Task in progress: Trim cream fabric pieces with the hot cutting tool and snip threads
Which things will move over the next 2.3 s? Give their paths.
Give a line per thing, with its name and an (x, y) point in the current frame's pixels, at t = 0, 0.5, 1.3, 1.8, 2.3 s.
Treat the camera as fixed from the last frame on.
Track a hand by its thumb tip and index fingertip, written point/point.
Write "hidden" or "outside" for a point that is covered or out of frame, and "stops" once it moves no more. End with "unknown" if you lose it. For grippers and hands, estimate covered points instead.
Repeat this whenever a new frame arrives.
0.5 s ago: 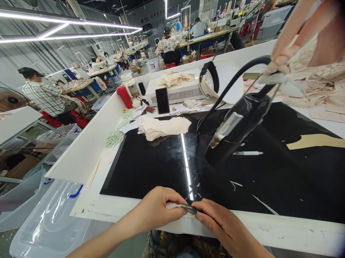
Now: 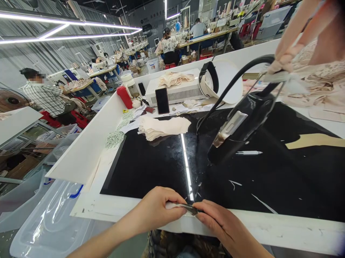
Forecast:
green-handled thread snips: (191, 209) (187, 208) (220, 189) (229, 179) hidden
cream fabric piece: (172, 206) (171, 205) (169, 206) (181, 197) (163, 168)
left hand: (183, 210)/(190, 214) (182, 210)/(189, 213) (184, 215)/(185, 219) (184, 204)/(187, 203) (150, 154)/(153, 157)
right hand: (197, 211)/(189, 214) (193, 210)/(187, 215) (230, 201)/(222, 190) unknown

